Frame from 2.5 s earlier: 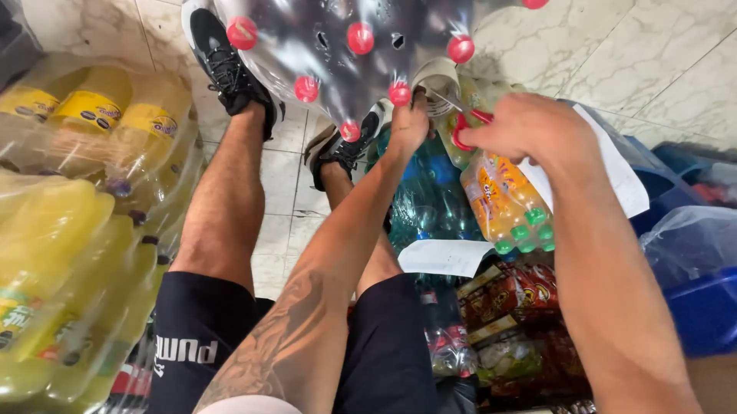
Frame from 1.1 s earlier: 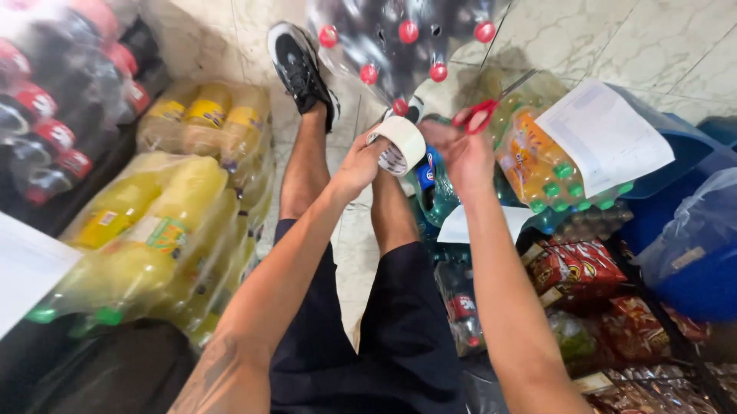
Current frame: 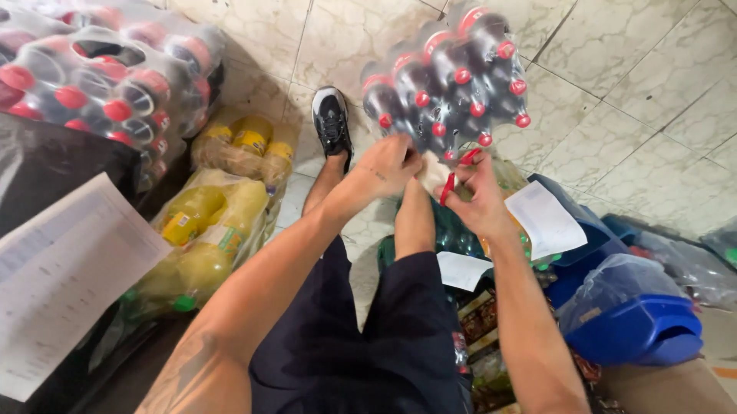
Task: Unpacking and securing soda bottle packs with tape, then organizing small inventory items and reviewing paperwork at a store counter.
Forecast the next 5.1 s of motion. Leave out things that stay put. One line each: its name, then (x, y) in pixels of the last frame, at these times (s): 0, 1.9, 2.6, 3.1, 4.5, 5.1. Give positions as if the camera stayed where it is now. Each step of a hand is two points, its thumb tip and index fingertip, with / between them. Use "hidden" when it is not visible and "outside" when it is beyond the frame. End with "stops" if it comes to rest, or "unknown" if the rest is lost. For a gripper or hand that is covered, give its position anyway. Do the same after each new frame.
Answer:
shrink-wrapped pack of red-capped cola bottles: (447, 86) (450, 100) (453, 103) (431, 126) stops
roll of clear packing tape: (433, 175) hidden (529, 141) (496, 169) (439, 192) (416, 199)
red-handled scissors: (458, 175) hidden (547, 132) (514, 170) (510, 187) (522, 149)
left hand: (421, 160)/(408, 162) (429, 66)/(428, 44) (463, 53)/(448, 45) (487, 183)/(497, 182) (429, 203)/(430, 206) (403, 211)/(407, 215)

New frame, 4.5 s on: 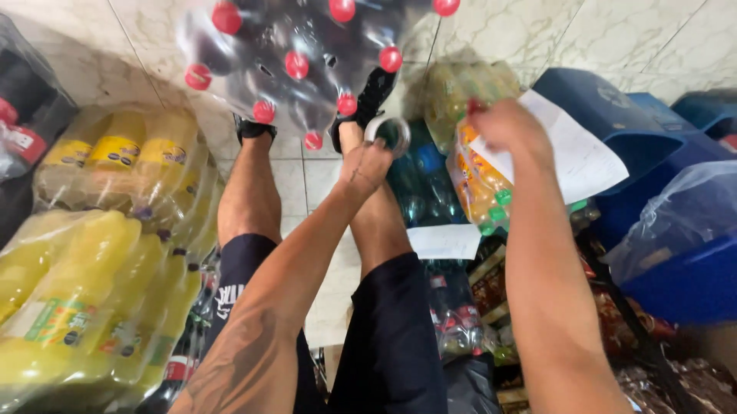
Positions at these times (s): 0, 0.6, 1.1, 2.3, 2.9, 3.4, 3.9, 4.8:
roll of clear packing tape: (390, 138) (355, 159) (345, 160) outside outside outside outside outside
red-handled scissors: (476, 109) (481, 34) (433, 46) outside outside outside outside outside
left hand: (379, 158)/(383, 161) (338, 180)/(348, 183) (320, 183)/(332, 184) outside outside outside outside outside
right hand: (476, 111)/(479, 131) (440, 48)/(480, 42) (421, 62)/(446, 45) outside outside outside outside outside

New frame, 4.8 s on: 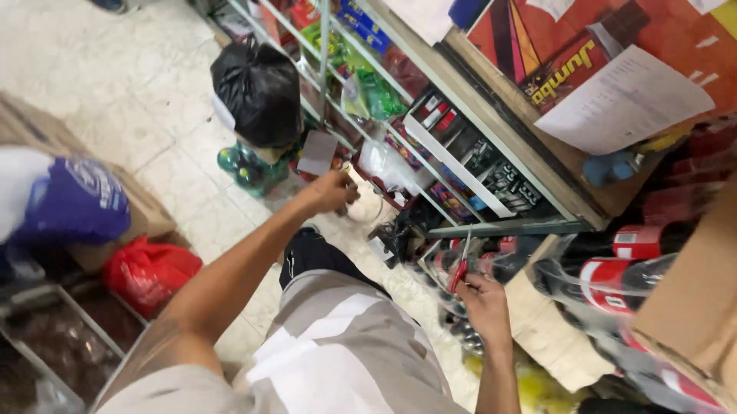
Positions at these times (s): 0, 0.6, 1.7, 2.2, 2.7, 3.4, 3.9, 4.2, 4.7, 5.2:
roll of clear packing tape: (363, 200) (390, 80) (396, 75) hidden hidden hidden hidden hidden hidden hidden
red-handled scissors: (461, 267) (382, 198) (408, 94) hidden hidden hidden hidden hidden hidden hidden
white paper invoice: (424, 14) (424, 14) (424, 14) (424, 14) outside outside (347, 262) (358, 407) (372, 325) (408, 165)
left hand: (359, 194)/(358, 192) (391, 64)/(381, 73) (271, 138)/(271, 149) (295, 102)/(299, 107) (396, 39)/(415, 15) outside (314, 300)/(316, 299) (274, 375)/(274, 379) (367, 287)/(377, 283) (390, 137)/(397, 127)
right hand: (456, 283)/(449, 286) (369, 204)/(379, 210) (397, 91)/(400, 100) (400, 112)/(400, 116) (387, 107)/(398, 107) (386, 172)/(394, 164) (311, 376)/(322, 365) outside (379, 357)/(378, 366) (620, 188)/(618, 182)

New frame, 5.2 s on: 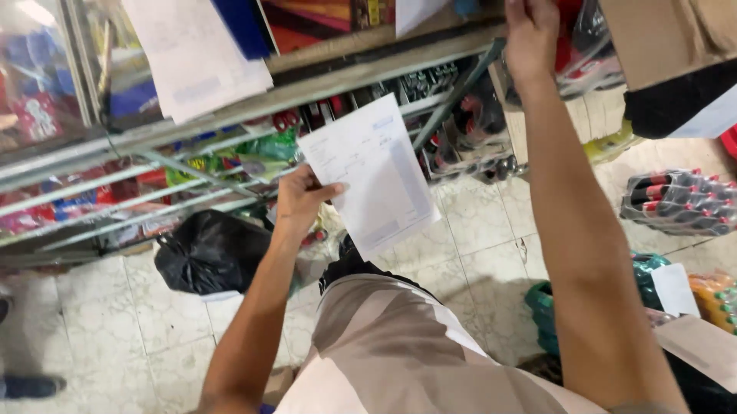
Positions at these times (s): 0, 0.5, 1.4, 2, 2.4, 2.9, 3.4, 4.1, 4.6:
white paper invoice: (371, 175) (337, 185) (384, 167) (545, 250) (658, 307) (699, 272) outside outside outside
short strip of clear tape: hidden hidden (499, 77) (667, 297) outside outside outside hidden hidden
left hand: (344, 186)/(337, 173) (329, 169)/(330, 153) (383, 166)/(378, 150) (555, 256)/(559, 240) (694, 316)/(696, 302) outside outside outside outside
right hand: (510, 3)/outside outside (492, 114)/(498, 96) (674, 302)/(676, 290) outside outside outside outside outside

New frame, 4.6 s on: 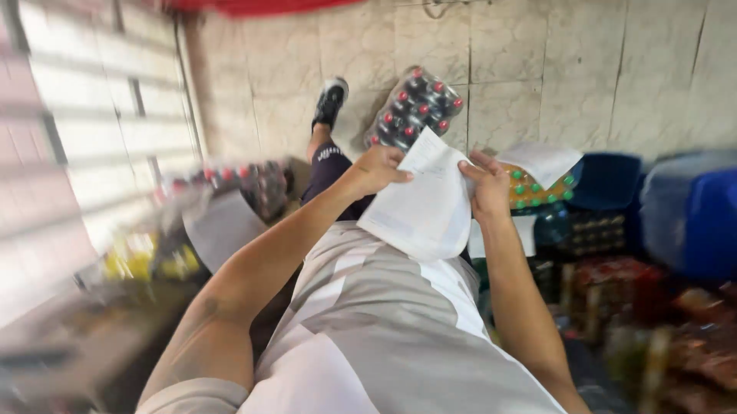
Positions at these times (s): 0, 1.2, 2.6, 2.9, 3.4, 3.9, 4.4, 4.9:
shrink-wrapped pack of red-capped cola bottles: (415, 110) (404, 118) (385, 100) (380, 144) (391, 269) (423, 327) stops
white paper invoice: (424, 198) (395, 160) (402, 228) (402, 228) (402, 228) (402, 228) (398, 269) (419, 344)
left hand: (415, 175)/(413, 163) (328, 100)/(317, 96) (449, 76)/(433, 76) (442, 113)/(421, 115) (403, 209)/(392, 204) (431, 199)/(425, 191) (440, 304)/(421, 305) (493, 241)/(485, 224)
right hand: (459, 162)/(471, 150) (437, 98)/(446, 108) (361, 144)/(365, 135) (366, 188)/(368, 178) (341, 270)/(341, 259) (371, 231)/(367, 223) (356, 229)/(353, 219) (365, 260)/(362, 254)

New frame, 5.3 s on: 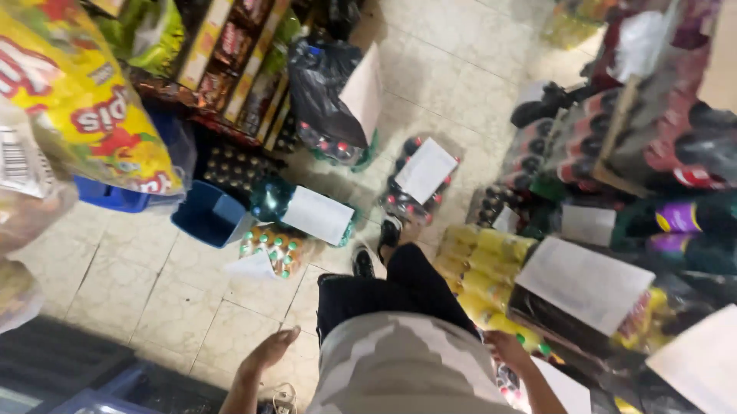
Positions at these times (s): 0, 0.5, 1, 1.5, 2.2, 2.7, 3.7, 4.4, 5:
shrink-wrapped pack of red-capped cola bottles: (419, 179) (419, 179) (419, 179) (419, 179) (419, 179) (419, 179) (419, 179) (405, 87) (391, 94)
left hand: (300, 327)/(298, 328) (339, 186)/(326, 176) (428, 168)/(396, 184) (470, 154)/(440, 172) (389, 162)/(383, 182) (352, 158)/(357, 187) (440, 41)/(443, 55) (428, 96)/(433, 101) (409, 106)/(406, 113)
right hand: (492, 333)/(484, 336) (506, 200)/(509, 199) (574, 108)/(575, 114) (557, 99)/(555, 103) (507, 19)/(505, 29) outside outside (372, 18)/(377, 11) (350, 37)/(360, 49)

